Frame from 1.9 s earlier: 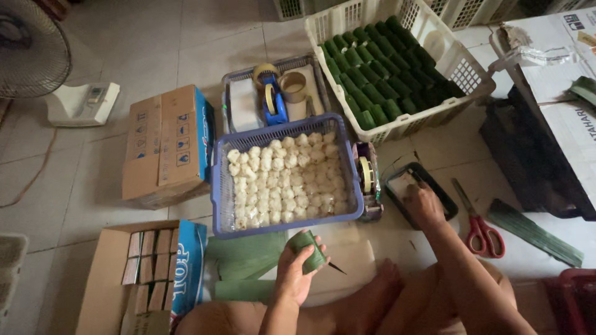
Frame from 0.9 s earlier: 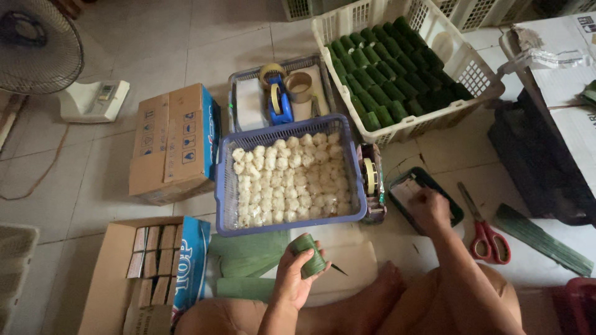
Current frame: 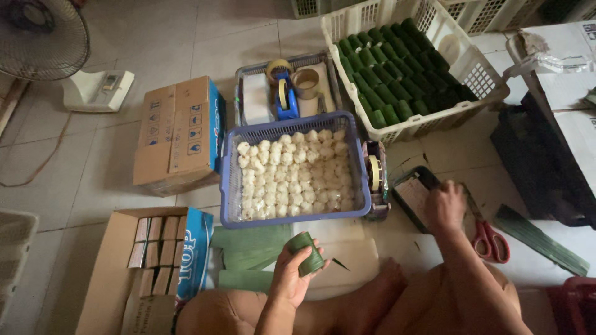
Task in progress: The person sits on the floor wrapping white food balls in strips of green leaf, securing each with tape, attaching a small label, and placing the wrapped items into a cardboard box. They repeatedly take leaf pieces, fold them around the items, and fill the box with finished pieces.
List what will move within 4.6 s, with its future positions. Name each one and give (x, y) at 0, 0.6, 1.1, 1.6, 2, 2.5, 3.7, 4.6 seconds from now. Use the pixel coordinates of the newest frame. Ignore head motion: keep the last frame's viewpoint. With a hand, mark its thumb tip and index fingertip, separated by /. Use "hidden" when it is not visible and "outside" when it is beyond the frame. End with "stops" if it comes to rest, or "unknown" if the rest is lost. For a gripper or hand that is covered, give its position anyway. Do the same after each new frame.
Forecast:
green leaf-wrapped parcel: (305, 253) (310, 253) (298, 254) (295, 260) (300, 249) (290, 253) (324, 250) (305, 248)
small pink paper label: hidden hidden hidden (426, 191) (398, 190) (308, 242) hidden hidden
left hand: (308, 250)/(306, 235) (314, 249)/(312, 238) (304, 248)/(300, 238) (301, 253)/(300, 241) (309, 244)/(300, 225) (300, 252)/(290, 228) (310, 240)/(310, 238) (308, 256)/(303, 253)
right hand: (432, 196)/(434, 188) (414, 199)/(424, 189) (432, 181)/(433, 188) (427, 187)/(436, 175) (409, 189)/(408, 181) (317, 235)/(318, 227) (381, 202)/(379, 201) (393, 203)/(394, 206)

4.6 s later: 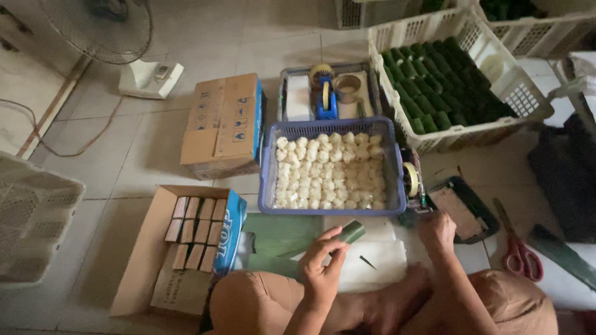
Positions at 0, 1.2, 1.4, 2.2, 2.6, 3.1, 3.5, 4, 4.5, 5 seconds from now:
green leaf-wrapped parcel: (346, 235) (340, 243) (308, 236) (173, 262) (165, 254) stops
small pink paper label: hidden hidden (317, 231) (208, 247) (165, 254) stops
translucent plastic sheet: hidden hidden hidden hidden hidden (354, 261) (354, 261) (359, 262) (336, 260) (271, 135)
thin dark leaf scrap: (368, 262) (368, 262) (368, 262) (368, 262) (368, 262) (366, 265) (364, 263) (357, 262) (355, 267) (352, 271)
left hand: (345, 246)/(341, 242) (332, 254)/(322, 240) (307, 245)/(297, 227) (195, 241)/(162, 250) (248, 221)/(241, 220) (379, 278)/(379, 274) (377, 278)/(379, 277) (370, 267)/(358, 261) (353, 269)/(351, 266) (298, 139)/(293, 138)
right hand: (425, 210)/(424, 214) (347, 245)/(339, 231) (318, 241)/(313, 211) (392, 258)/(395, 245) (436, 223)/(435, 214) (432, 221)/(429, 211) (406, 217)/(415, 202) (407, 241)/(416, 243) (368, 265)/(371, 272) (363, 266)/(356, 261)

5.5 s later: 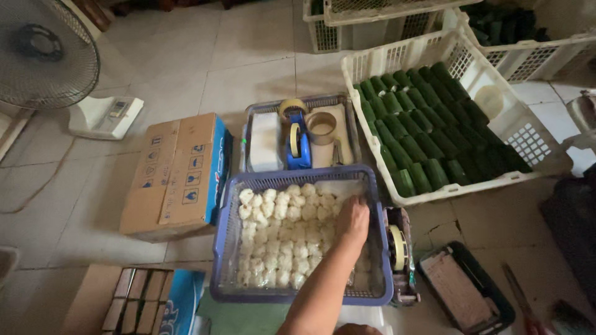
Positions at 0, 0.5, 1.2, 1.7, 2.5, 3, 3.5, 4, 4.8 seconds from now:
translucent plastic sheet: (342, 194) (354, 214) (330, 300) (306, 325) (308, 310) (310, 318) (337, 333) (302, 334) hidden
white food ball: hidden (356, 216) (326, 317) hidden hidden (309, 314) (338, 331) (300, 332) hidden
green leaf wrapper strip: hidden hidden hidden hidden hidden hidden hidden outside (312, 319)
left hand: (363, 200)/(360, 199) (367, 209)/(369, 211) (298, 308)/(308, 292) outside/(297, 305) (315, 322)/(319, 309) (275, 300)/(271, 294) (213, 279)/(212, 285) outside/(254, 330) outside/(307, 318)
right hand: (332, 334)/(329, 327) (337, 329)/(333, 329) (331, 329)/(335, 297) outside/(302, 328) outside/(319, 319) (322, 316)/(316, 305) outside/(338, 325) outside/(307, 317) outside/(322, 316)

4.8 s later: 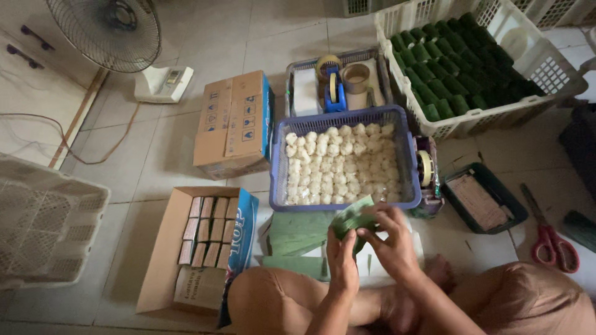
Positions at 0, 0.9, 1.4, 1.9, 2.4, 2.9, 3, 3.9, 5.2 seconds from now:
green leaf wrapper strip: (354, 220) (365, 246) (374, 231) (363, 231) (366, 230) (363, 233) (360, 234) (344, 241) (336, 238)
small pink paper label: hidden hidden hidden hidden hidden hidden hidden (457, 194) (343, 240)
left hand: (349, 230)/(349, 221) (357, 238)/(348, 233) (331, 223)/(329, 222) (330, 219)/(328, 213) (301, 235)/(302, 228) (361, 231)/(357, 218) (362, 229)/(357, 219) (346, 232)/(341, 221) (343, 234)/(329, 216)
right hand: (360, 232)/(362, 217) (365, 247)/(370, 238) (372, 228)/(378, 215) (361, 228)/(364, 213) (365, 226)/(364, 218) (379, 233)/(379, 227) (376, 234)/(373, 229) (465, 201)/(465, 198) (356, 238)/(352, 229)

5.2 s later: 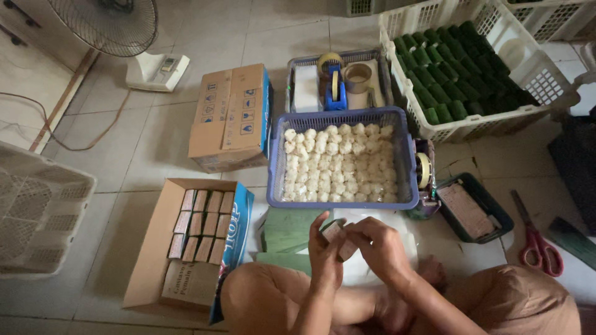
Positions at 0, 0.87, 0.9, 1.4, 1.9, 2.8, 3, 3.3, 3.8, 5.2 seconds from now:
green leaf wrapper strip: (333, 236) (359, 250) (359, 252) (344, 240) (357, 234) (357, 237) (335, 245) (299, 237) (233, 275) hidden
small pink paper label: (339, 239) hidden hidden hidden hidden hidden (346, 241) (308, 233) (235, 272) hidden
left hand: (340, 233)/(326, 214) (347, 239)/(349, 238) (348, 241)/(350, 240) (331, 232)/(332, 232) (345, 231)/(342, 227) (353, 250)/(347, 243) (337, 251)/(328, 238) (297, 246)/(289, 232) (225, 274)/(222, 274) (331, 228)/(330, 230)
right hand: (354, 237)/(350, 228) (363, 247)/(357, 227) (363, 248)/(357, 228) (421, 197)/(425, 199) (427, 211)/(433, 207) (360, 245)/(354, 232) (349, 245)/(340, 228) (313, 242)/(305, 213) (339, 234)/(336, 214) (364, 249)/(354, 237)

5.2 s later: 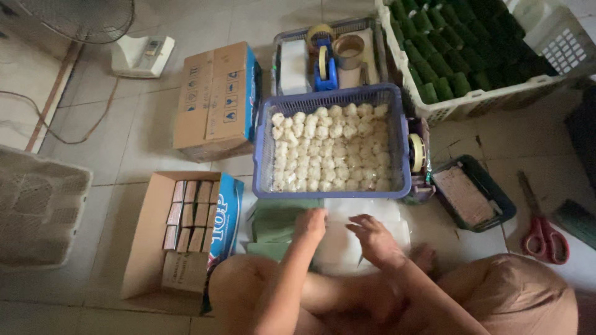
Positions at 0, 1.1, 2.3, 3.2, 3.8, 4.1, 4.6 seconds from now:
translucent plastic sheet: (337, 240) (329, 238) (372, 120) (347, 182) (325, 205) (317, 213) (331, 218)
white food ball: hidden hidden hidden (352, 191) (337, 214) (328, 227) hidden
left hand: (326, 214)/(326, 215) (311, 238)/(308, 233) (384, 111)/(383, 114) (351, 195)/(351, 194) (309, 217)/(315, 198) (317, 221)/(313, 205) (337, 222)/(340, 218)
right hand: (358, 236)/(348, 224) (352, 231)/(346, 207) (349, 233)/(345, 210) (355, 203)/(362, 179) (333, 231)/(337, 208) (338, 224)/(344, 203) (338, 238)/(348, 208)

